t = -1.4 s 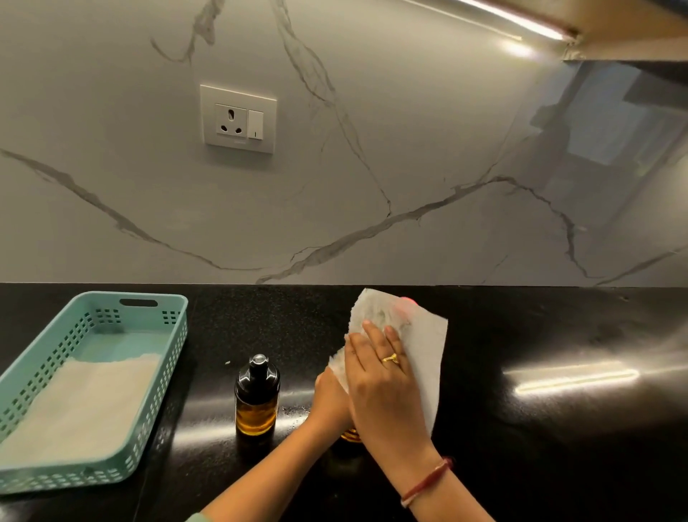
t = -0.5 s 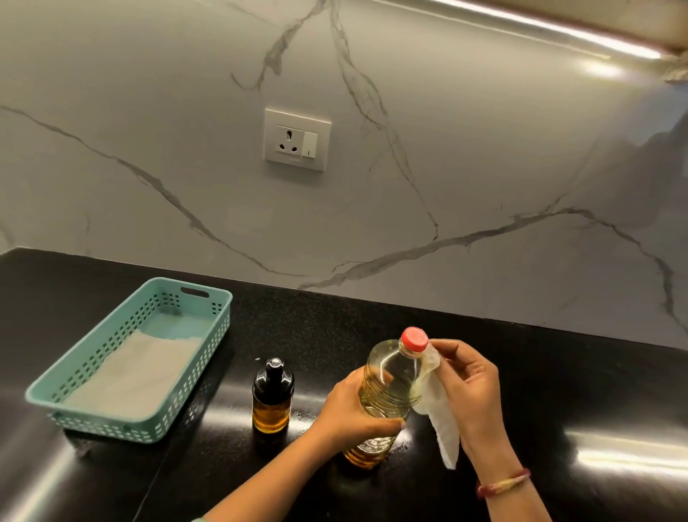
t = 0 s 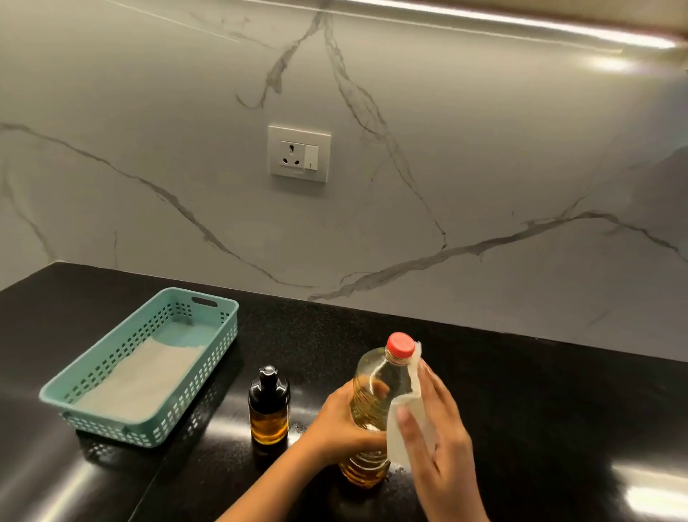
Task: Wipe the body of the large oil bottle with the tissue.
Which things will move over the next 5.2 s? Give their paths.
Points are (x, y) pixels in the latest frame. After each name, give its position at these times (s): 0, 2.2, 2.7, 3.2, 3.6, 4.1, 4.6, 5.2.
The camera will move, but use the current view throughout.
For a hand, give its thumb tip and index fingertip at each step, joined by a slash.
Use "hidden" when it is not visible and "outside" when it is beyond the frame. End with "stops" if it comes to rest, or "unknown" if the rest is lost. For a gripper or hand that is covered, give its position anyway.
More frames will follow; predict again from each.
white paper tissue: (409, 414) (405, 410) (412, 402) (419, 394) (424, 388) (423, 391) (406, 384) (391, 375)
left hand: (399, 434)/(388, 394) (388, 420)/(388, 376) unknown
right hand: (400, 413)/(414, 358) (405, 400)/(384, 354) unknown

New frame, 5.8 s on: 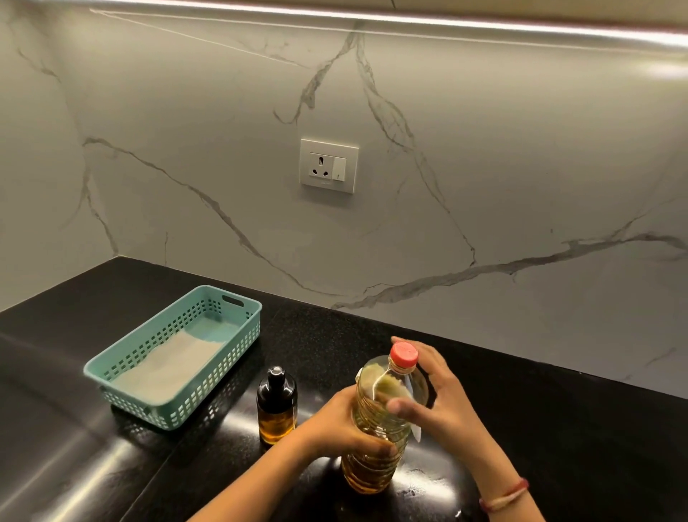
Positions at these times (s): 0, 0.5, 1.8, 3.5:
white paper tissue: (383, 387) (360, 398) (369, 406) (359, 390)
left hand: (395, 450)/(391, 399) (390, 443)/(368, 382) (379, 420)/(370, 378) (359, 388)/(381, 374)
right hand: (386, 401)/(386, 342) (364, 396)/(382, 345) (358, 394)/(375, 351) (356, 400)/(368, 357)

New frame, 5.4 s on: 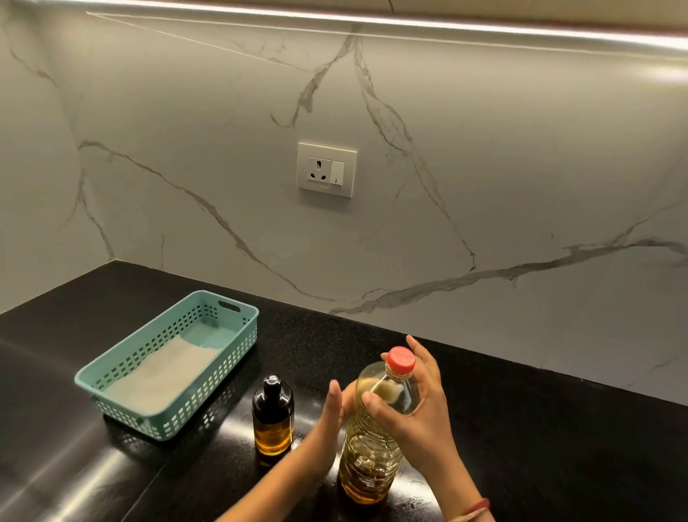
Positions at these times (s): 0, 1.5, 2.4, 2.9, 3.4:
white paper tissue: (365, 392) (344, 415) (390, 462) (361, 412) (356, 425)
left hand: (347, 384)/(388, 387) (372, 460)/(344, 403) (394, 500)/(383, 493) (396, 448)/(372, 406) (387, 441)/(378, 423)
right hand: (356, 404)/(373, 362) (361, 400)/(374, 355) (363, 519)/(374, 492) (368, 454)/(355, 433) (371, 437)/(370, 457)

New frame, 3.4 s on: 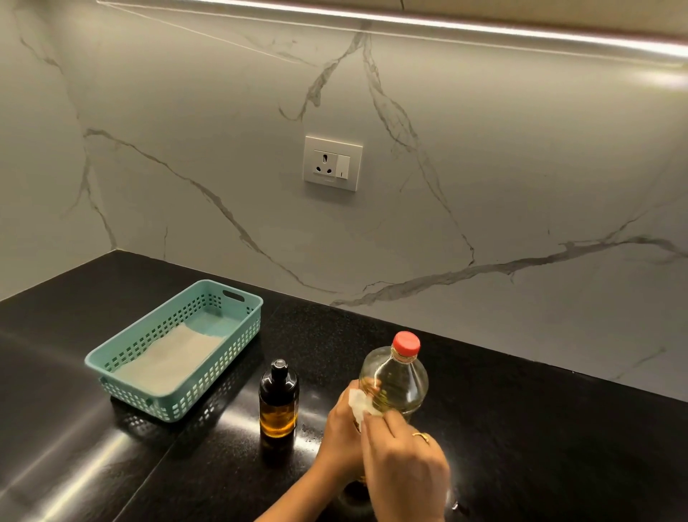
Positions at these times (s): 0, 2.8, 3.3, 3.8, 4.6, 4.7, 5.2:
white paper tissue: (362, 405) hidden hidden (379, 373) (345, 397) (350, 388) hidden
left hand: (390, 422)/(381, 405) (405, 435)/(371, 369) (405, 441)/(367, 364) (405, 441)/(380, 381) (347, 402)/(354, 416) (354, 386)/(353, 402) (359, 397)/(375, 411)

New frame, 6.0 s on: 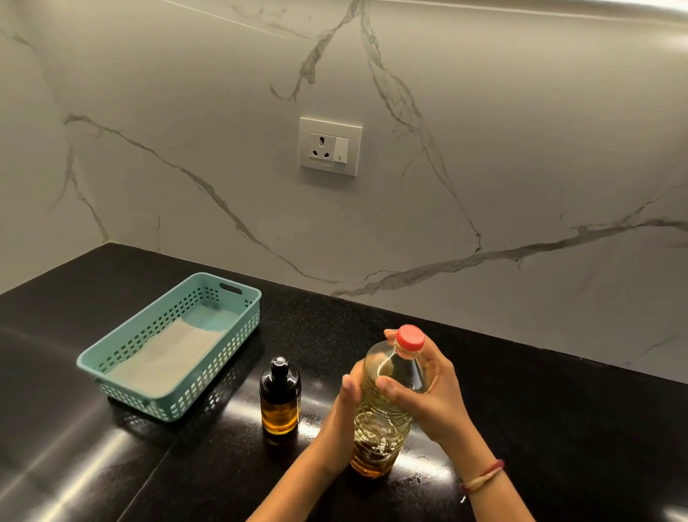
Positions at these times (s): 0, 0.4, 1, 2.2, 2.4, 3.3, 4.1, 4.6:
white paper tissue: hidden hidden hidden (354, 424) (356, 401) (348, 445) (365, 425) (363, 467)
left hand: (368, 374)/(391, 361) (367, 397)/(388, 381) (357, 408)/(366, 372) (349, 421)/(357, 406) (356, 410)/(359, 393) (348, 444)/(352, 431) (373, 429)/(367, 415) (374, 472)/(359, 469)

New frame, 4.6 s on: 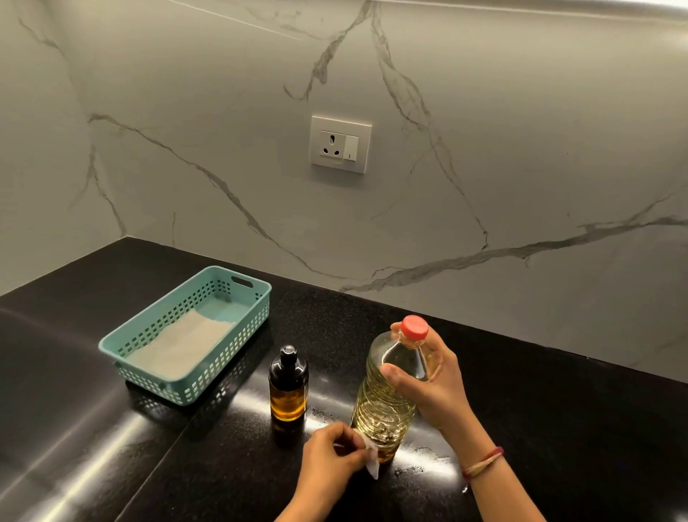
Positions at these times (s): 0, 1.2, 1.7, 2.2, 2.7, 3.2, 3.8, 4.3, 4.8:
white paper tissue: (368, 452) (370, 454) (367, 457) (384, 437) (393, 421) (375, 455) (396, 457) (399, 454) (412, 401)
left hand: (378, 458)/(364, 454) (383, 458)/(363, 459) (373, 462)/(351, 462) (381, 434)/(360, 434) (400, 408)/(399, 361) (393, 411)/(397, 367) (395, 410)/(399, 365) (389, 412)/(396, 364) (390, 414)/(395, 364)
right hand: (384, 370)/(389, 333) (382, 366)/(388, 331) (475, 365)/(468, 321) (392, 448)/(384, 435) (404, 432)/(397, 412) (378, 461)/(375, 456) (404, 458)/(402, 454) (397, 451)/(398, 436) (424, 403)/(404, 388)

